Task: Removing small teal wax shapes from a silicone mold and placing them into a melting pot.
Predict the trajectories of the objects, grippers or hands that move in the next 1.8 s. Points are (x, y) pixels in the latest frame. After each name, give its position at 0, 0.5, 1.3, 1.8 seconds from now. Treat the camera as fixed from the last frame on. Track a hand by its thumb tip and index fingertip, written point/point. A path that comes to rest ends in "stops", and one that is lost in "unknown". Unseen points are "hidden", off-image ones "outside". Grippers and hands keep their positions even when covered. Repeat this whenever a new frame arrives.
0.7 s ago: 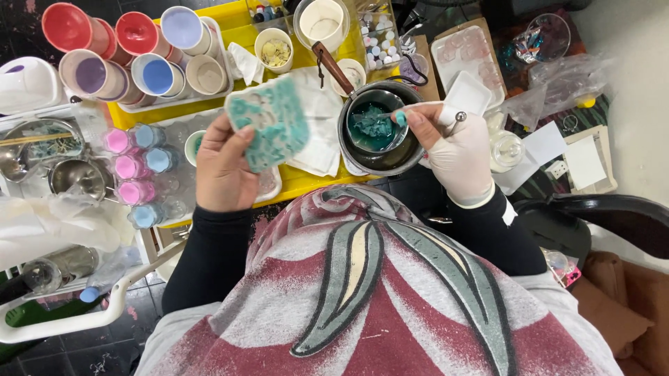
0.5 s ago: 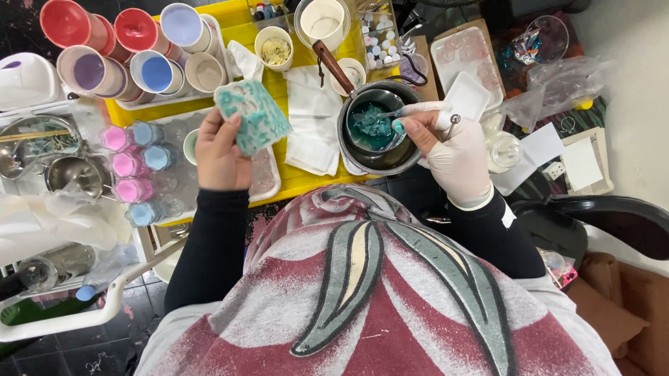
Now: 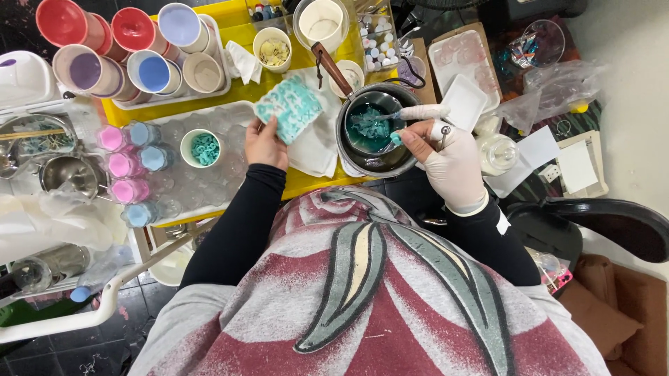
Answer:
left hand: (272, 119)/(266, 110) (287, 139)/(251, 116) (272, 123)/(264, 118) (272, 124)/(266, 119)
right hand: (404, 136)/(402, 138) (398, 137)/(396, 137) (391, 145)/(390, 144) (393, 145)/(392, 144)

